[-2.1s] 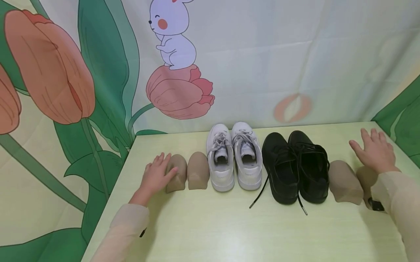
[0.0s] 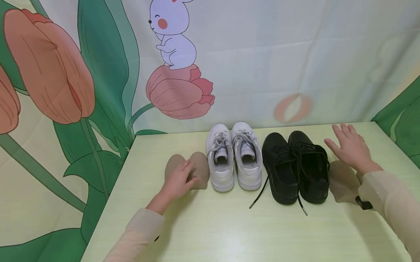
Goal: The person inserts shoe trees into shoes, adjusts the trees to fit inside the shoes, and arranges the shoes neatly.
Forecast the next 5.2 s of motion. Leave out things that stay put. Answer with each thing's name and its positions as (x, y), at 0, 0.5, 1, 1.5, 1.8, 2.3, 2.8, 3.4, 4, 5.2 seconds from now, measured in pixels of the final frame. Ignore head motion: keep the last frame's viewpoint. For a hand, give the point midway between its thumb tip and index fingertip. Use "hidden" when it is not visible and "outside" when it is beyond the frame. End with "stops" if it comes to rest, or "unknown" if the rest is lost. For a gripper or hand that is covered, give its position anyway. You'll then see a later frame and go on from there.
tan shoe tree: (199, 170) (199, 170) (199, 170) (199, 170) (200, 169) (199, 169) (198, 167) (195, 163) (195, 160) (207, 158)
left hand: (193, 165) (197, 168) (197, 166) (196, 165) (196, 166) (196, 167) (195, 167) (191, 162) (190, 160) (201, 158)

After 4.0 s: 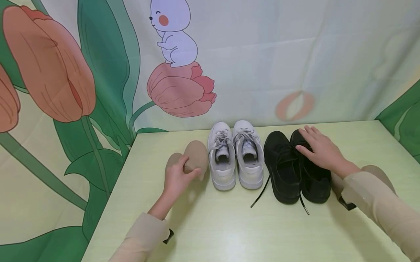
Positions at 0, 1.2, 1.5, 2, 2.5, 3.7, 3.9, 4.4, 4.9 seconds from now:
tan shoe tree: (196, 159) (208, 157) (211, 158) (215, 158) (221, 160) (225, 163) (226, 163) stops
left hand: (191, 159) (202, 157) (204, 157) (208, 157) (211, 158) (216, 161) stops
right hand: (283, 138) (265, 142) (259, 143) (252, 144) (246, 145) (239, 146) stops

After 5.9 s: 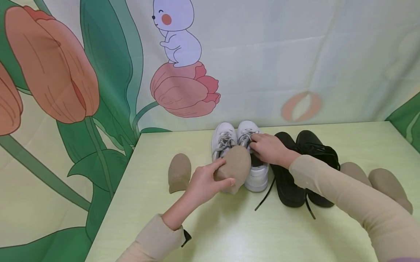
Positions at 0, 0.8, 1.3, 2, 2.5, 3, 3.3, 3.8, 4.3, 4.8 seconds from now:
tan shoe tree: (235, 168) (238, 169) (243, 167) (255, 167) (257, 165) (257, 164) (258, 164) (257, 164) (254, 163) (252, 166)
left hand: (224, 165) (225, 164) (230, 163) (240, 161) (242, 160) (245, 158) (248, 159) (250, 160) (247, 158) (246, 161)
right hand: (244, 148) (245, 143) (245, 140) (247, 138) (246, 139) (245, 139) (245, 140) (249, 142) stops

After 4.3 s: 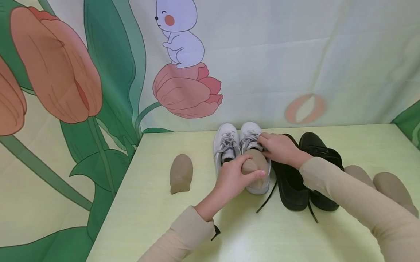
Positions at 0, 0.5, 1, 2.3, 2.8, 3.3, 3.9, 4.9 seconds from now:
left hand: (249, 161) (248, 163) (252, 161) (253, 156) (254, 154) (248, 152) stops

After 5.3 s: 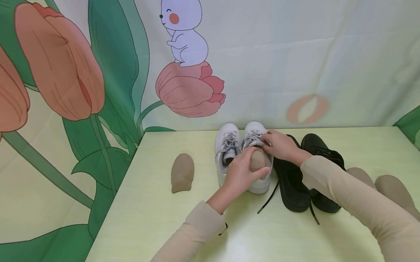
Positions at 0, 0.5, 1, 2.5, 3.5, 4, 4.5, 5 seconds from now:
left hand: (253, 155) (253, 155) (253, 156) (254, 151) (254, 148) (256, 146) (255, 147) (249, 145)

